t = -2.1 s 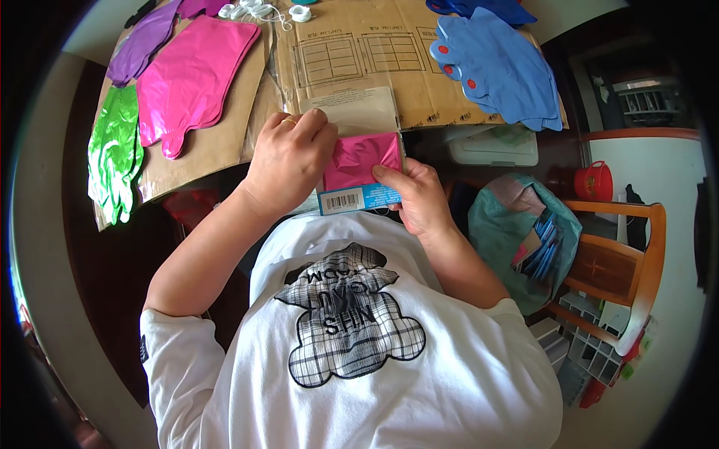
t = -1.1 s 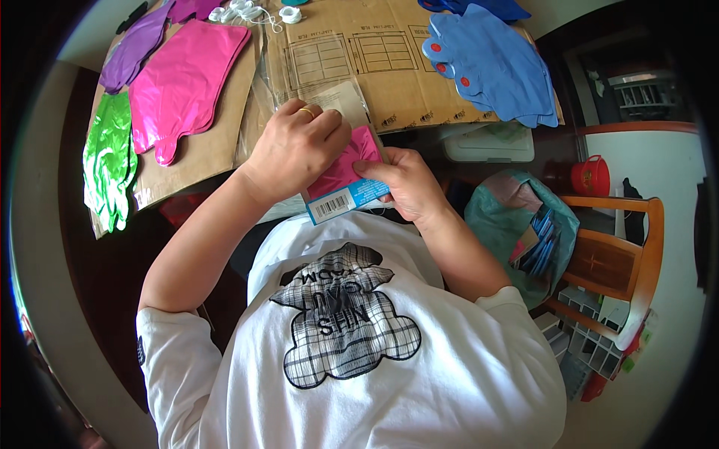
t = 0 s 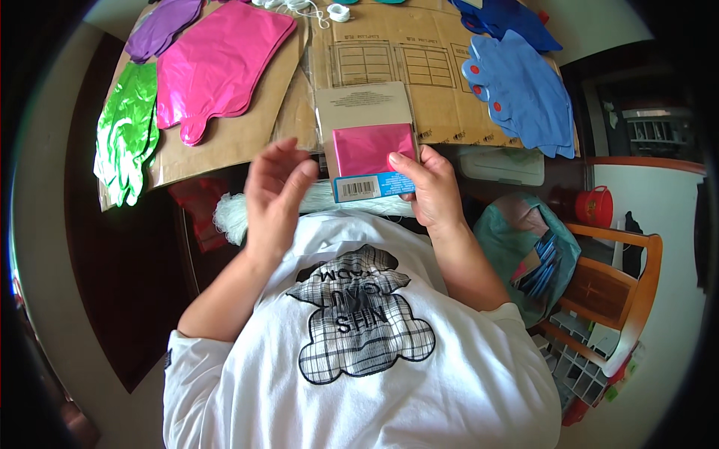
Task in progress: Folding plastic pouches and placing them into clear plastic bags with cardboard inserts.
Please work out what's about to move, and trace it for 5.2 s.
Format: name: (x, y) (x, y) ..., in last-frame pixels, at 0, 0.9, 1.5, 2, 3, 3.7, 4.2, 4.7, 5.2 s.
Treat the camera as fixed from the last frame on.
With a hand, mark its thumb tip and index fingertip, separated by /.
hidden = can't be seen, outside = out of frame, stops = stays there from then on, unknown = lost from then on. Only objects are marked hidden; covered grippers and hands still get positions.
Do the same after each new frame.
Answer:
folded pink foil pouch: (373, 148) (364, 140) (359, 130) (354, 120) (345, 112) (339, 113) (346, 116) (367, 129) (366, 121)
cardboard insert with blue barcode strip: (367, 139) (359, 129) (355, 122) (350, 113) (339, 107) (336, 107) (343, 108) (364, 120) (363, 114)
clear plastic bag: (361, 85) (352, 87) (346, 82) (340, 84) (334, 92) (333, 102) (343, 106) (363, 119) (362, 112)
left hand: (308, 166)/(297, 144) (316, 149)/(347, 146) (354, 161)/(364, 154) (348, 163)/(360, 153) (334, 160)/(350, 153) (326, 158)/(342, 156) (325, 163)/(338, 164) (345, 196)/(327, 211) (372, 155)/(384, 136)
right hand: (396, 154)/(395, 156) (381, 182)/(368, 166) (378, 175)/(370, 153) (376, 167)/(361, 142) (364, 162)/(349, 132) (381, 152)/(373, 129) (399, 154)/(407, 142) (405, 160)/(407, 148) (401, 157)/(408, 142)

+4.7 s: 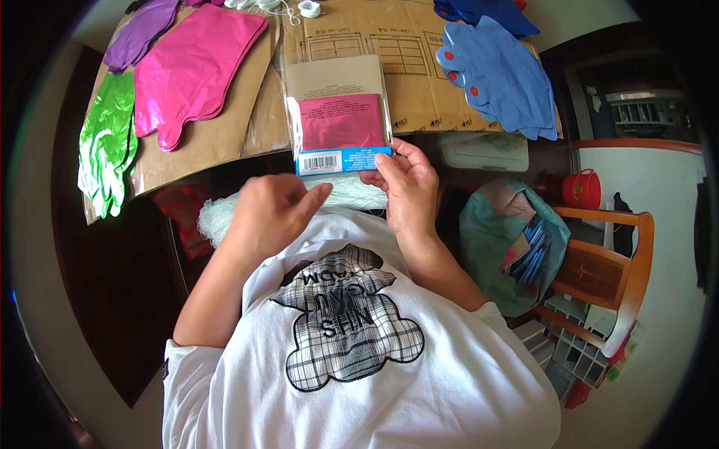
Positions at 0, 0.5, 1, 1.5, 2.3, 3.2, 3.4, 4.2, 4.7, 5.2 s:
folded pink foil pouch: (342, 122) (339, 114) (332, 111) (329, 115) (356, 114) (340, 75) (338, 68) (323, 71) stops
cardboard insert with blue barcode strip: (338, 113) (335, 107) (329, 104) (326, 106) (351, 102) (334, 64) (332, 59) (319, 64) stops
clear plastic bag: (337, 112) (334, 104) (328, 101) (325, 103) (349, 98) (332, 61) (330, 58) (319, 66) stops
left hand: (322, 191)/(305, 207) (346, 147)/(358, 127) (353, 152)/(373, 133) (322, 167)/(326, 131) (286, 55)/(275, 33) (287, 53)/(284, 36) (324, 93)/(285, 38) (318, 120)/(321, 100) (338, 114)/(333, 103) (333, 116)/(335, 106)
right hand: (381, 151)/(384, 139) (377, 147)/(384, 132) (374, 147)/(382, 136) (373, 157)/(364, 151) (396, 148)/(386, 149) (365, 119)/(366, 107) (365, 110)/(363, 110) (385, 123)/(388, 116) outside (449, 99)/(455, 101)

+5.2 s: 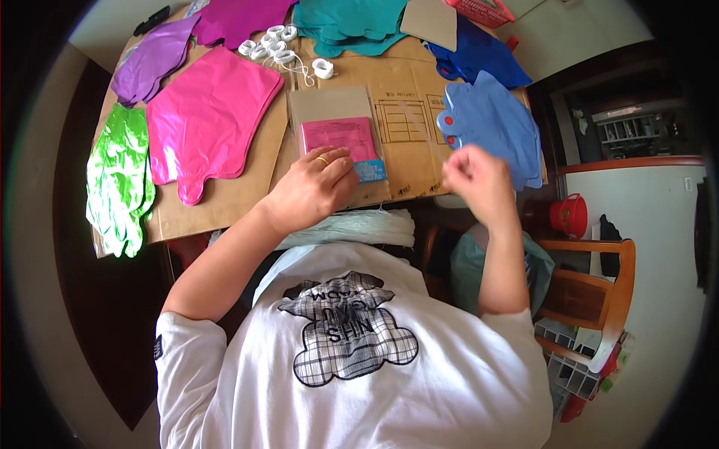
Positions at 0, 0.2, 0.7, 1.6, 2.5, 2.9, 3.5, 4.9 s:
folded pink foil pouch: (339, 139) (340, 137) (343, 143) (342, 140) (354, 153) (355, 152) (357, 153) (342, 162)
cardboard insert with blue barcode strip: (336, 132) (336, 131) (340, 138) (338, 135) (351, 148) (351, 147) (353, 147) (341, 157)
clear plastic bag: (336, 132) (336, 131) (340, 138) (338, 135) (351, 148) (351, 147) (353, 147) (341, 157)
thin clear plastic straw: (434, 146) (397, 201) (398, 203) (374, 130) (387, 145) (388, 144) (389, 144) (380, 153)
left hand: (346, 182)/(349, 176) (349, 177)/(353, 169) (357, 178)/(359, 171) (364, 178)/(366, 171) (365, 200)/(398, 181) (362, 199)/(397, 178) (359, 198)/(394, 178) (308, 236)/(321, 207)
right hand: (447, 168)/(452, 169) (429, 229)/(435, 226) (430, 234)/(437, 231) (390, 166)/(394, 158) (410, 208)/(414, 195) (412, 200)/(415, 196) (391, 263)/(395, 261) (427, 220)/(432, 206)

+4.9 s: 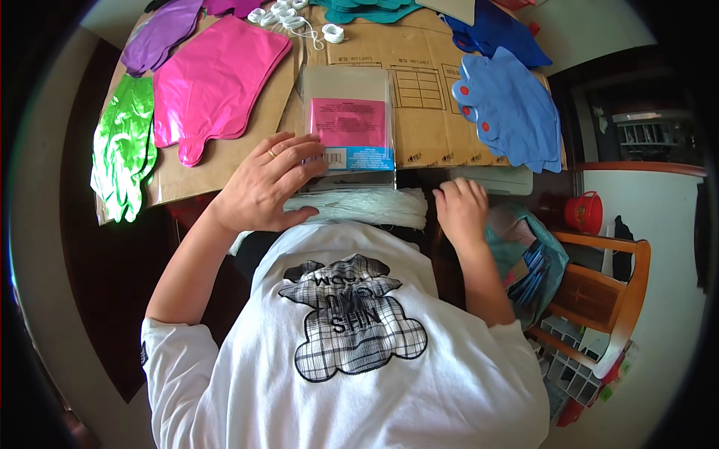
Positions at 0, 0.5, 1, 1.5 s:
folded pink foil pouch: (349, 122) (342, 123) (341, 115) (348, 142)
cardboard insert with blue barcode strip: (348, 117) (339, 116) (338, 109) (347, 133)
thin clear plastic straw: (390, 114) (382, 111) (379, 100) (390, 128)
left hand: (310, 200)/(324, 168) (310, 169)/(312, 151) (317, 176)/(359, 149) (347, 198)/(377, 166)
right hand: (440, 196)/(445, 181) (389, 158)/(396, 157) (384, 147)/(401, 150) (403, 172)/(421, 179)

